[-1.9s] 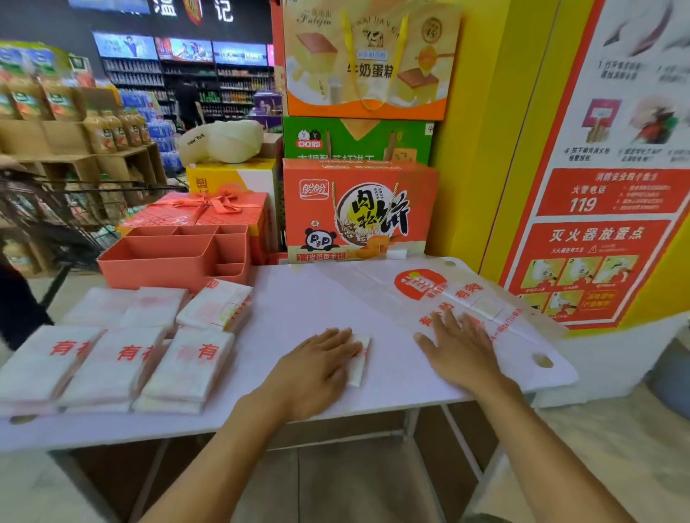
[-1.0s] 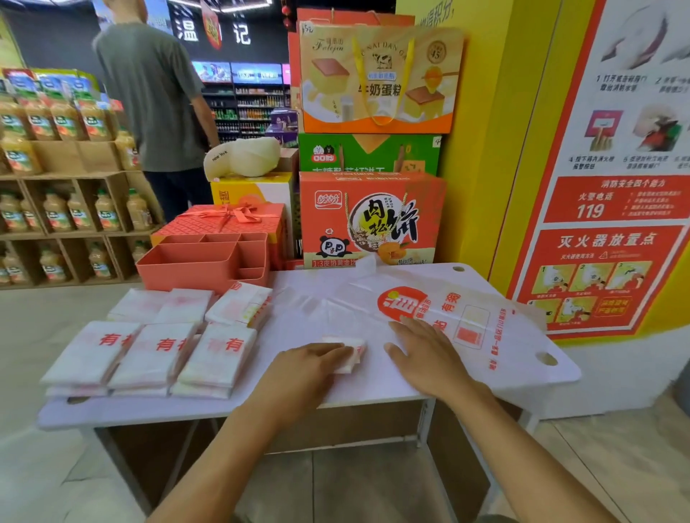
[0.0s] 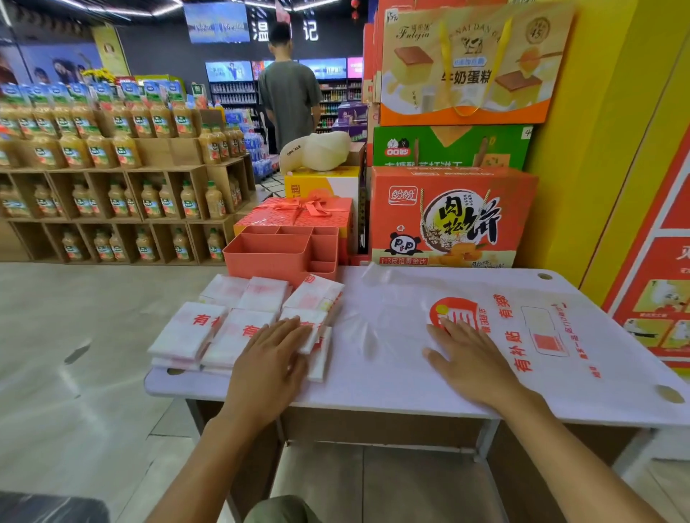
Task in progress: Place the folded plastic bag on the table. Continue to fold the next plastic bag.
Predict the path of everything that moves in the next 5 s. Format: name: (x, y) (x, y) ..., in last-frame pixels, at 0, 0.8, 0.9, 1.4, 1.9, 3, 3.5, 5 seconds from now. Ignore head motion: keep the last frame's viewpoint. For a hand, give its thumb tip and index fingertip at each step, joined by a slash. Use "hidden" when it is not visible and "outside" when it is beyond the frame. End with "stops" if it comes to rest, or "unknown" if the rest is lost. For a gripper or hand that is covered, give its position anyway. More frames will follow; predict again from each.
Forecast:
translucent plastic bag with red logo: (474, 321) (473, 322) (473, 322) (473, 322) (473, 322) (498, 329) (535, 359) (533, 351)
left hand: (305, 353)/(308, 325) (315, 361)/(312, 330) (314, 362)/(313, 334) (315, 367)/(314, 340) (320, 358)/(317, 336) (452, 369)/(451, 336) (465, 407)/(467, 365) (504, 380)/(503, 349)
right hand: (428, 347)/(432, 318) (429, 349)/(433, 318) (428, 348)/(433, 319) (428, 348)/(434, 319) (429, 349)/(434, 319) (523, 372)/(530, 337) (608, 449)/(595, 377) (617, 439)/(608, 371)

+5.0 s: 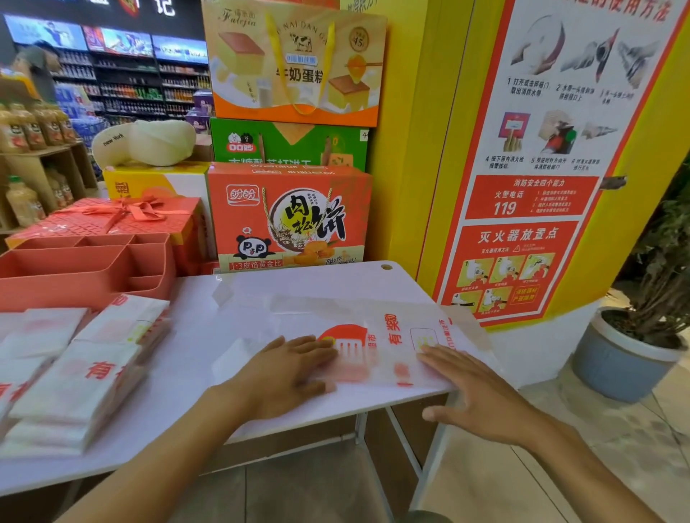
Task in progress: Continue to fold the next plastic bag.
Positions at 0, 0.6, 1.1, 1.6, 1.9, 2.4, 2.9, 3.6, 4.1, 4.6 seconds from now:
translucent plastic bag with red logo: (361, 343) (359, 343) (355, 334) (364, 334) (360, 337) (357, 352) (357, 340) (358, 343) (368, 334) (378, 339)
left hand: (334, 379)/(338, 346) (260, 351)/(284, 339) (249, 312)/(249, 328) (334, 340)/(337, 316) (329, 352)/(330, 326) (308, 362)/(318, 348) (288, 329)/(295, 328) (331, 347)/(333, 323) (282, 341)/(282, 317) (276, 350)/(280, 328)
right hand: (423, 410)/(420, 349) (450, 384)/(436, 352) (466, 334)/(456, 335) (427, 333)/(421, 331) (417, 353)/(415, 326) (423, 389)/(419, 347) (458, 334)/(435, 335) (398, 347)/(395, 324) (412, 335)/(409, 315) (336, 343)/(343, 320)

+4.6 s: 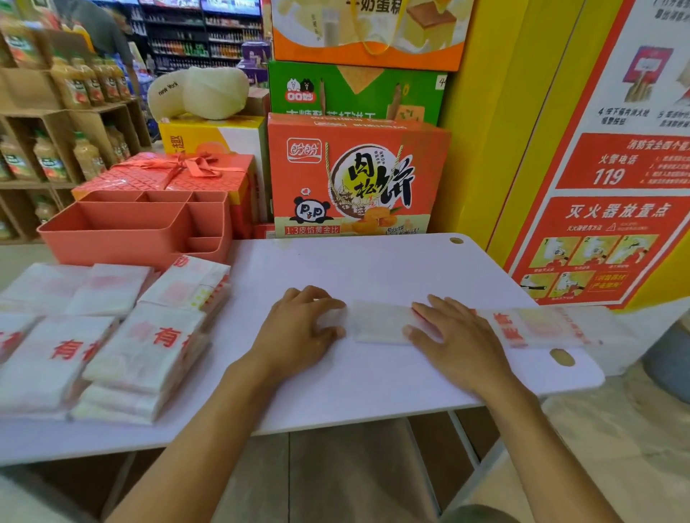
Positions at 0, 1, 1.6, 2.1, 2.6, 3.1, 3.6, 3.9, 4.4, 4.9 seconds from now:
translucent plastic bag with red logo: (458, 326) (455, 328) (467, 325) (469, 325) (476, 375) (436, 352) (399, 239) (349, 309) stops
left hand: (342, 327)/(344, 303) (284, 299)/(320, 291) (374, 319)/(378, 283) (385, 350)/(379, 320) (382, 397)/(386, 345) (338, 372)/(368, 348) (350, 334)/(372, 304) (332, 399)/(347, 379) (320, 387)/(343, 360) (328, 368)/(344, 352)
right hand: (411, 326)/(415, 299) (409, 328)/(412, 299) (414, 332)/(416, 309) (442, 321)/(440, 320) (451, 412)/(458, 349) (500, 356)/(495, 340) (434, 239)/(417, 209) (370, 296)/(347, 283) (358, 302)/(352, 274) (364, 364)/(355, 339)

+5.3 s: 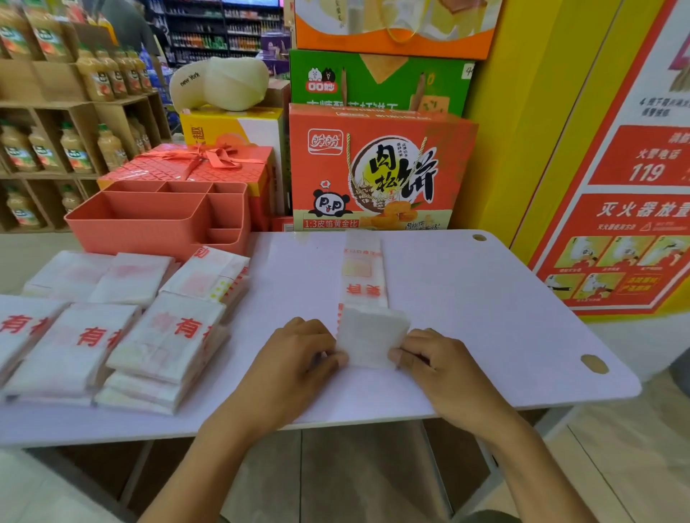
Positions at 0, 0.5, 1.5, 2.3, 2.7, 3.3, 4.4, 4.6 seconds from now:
translucent plastic bag with red logo: (367, 307) (361, 305) (367, 323) (363, 336) (361, 325) stops
left hand: (346, 352)/(333, 370) (340, 357)/(344, 305) (334, 363)/(350, 327) (318, 365)/(346, 355) (347, 357)/(332, 370) (341, 350)/(336, 304) (349, 358)/(345, 308) (347, 356)/(340, 306)
right hand: (392, 352)/(387, 358) (377, 354)/(392, 306) (370, 376)/(378, 324) (380, 384)/(377, 356) (383, 353)/(387, 362) (375, 357)/(387, 306) (369, 363)/(391, 301) (371, 355)/(391, 310)

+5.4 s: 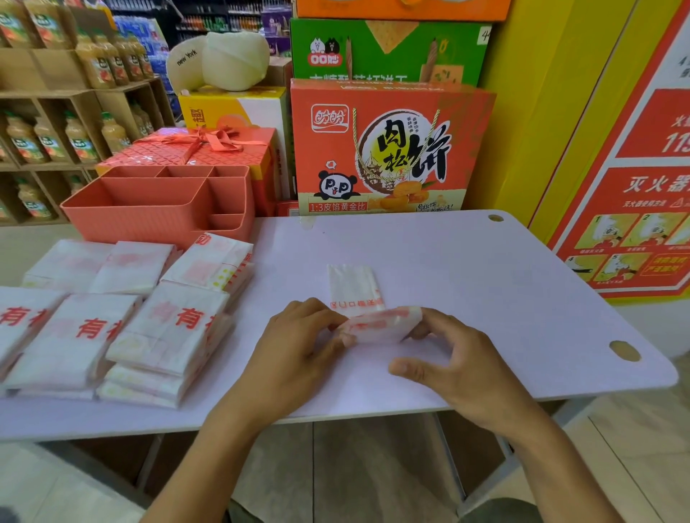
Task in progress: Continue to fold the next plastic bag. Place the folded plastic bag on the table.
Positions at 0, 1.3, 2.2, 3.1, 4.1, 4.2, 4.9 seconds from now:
translucent plastic bag with red logo: (370, 316) (372, 328) (377, 339) (284, 313) (19, 327) (28, 329) hidden
left hand: (351, 333)/(352, 332) (351, 340)/(351, 291) (354, 343)/(371, 303) (260, 348)/(280, 293) (87, 271)/(89, 241) (94, 276)/(96, 244) (76, 296)/(70, 245)
right hand: (389, 362)/(396, 320) (388, 343)/(407, 329) (394, 344)/(397, 298) (307, 341)/(326, 292) (231, 349)/(263, 289) (228, 348)/(263, 289) (245, 323)/(269, 278)

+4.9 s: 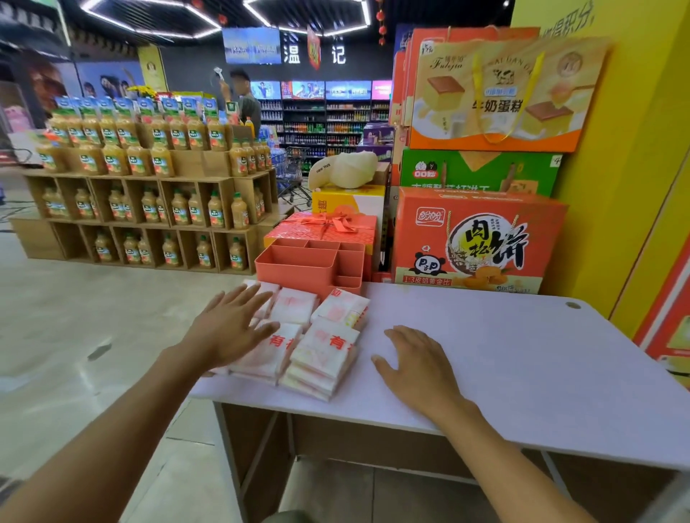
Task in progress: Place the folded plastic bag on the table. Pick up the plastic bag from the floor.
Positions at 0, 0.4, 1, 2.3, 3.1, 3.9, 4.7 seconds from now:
left hand: (283, 317)/(272, 287) (273, 371)/(254, 319) (17, 483)/outside outside outside outside outside
right hand: (374, 353)/(387, 326) (356, 372)/(368, 330) (133, 429)/(149, 360) outside outside outside outside

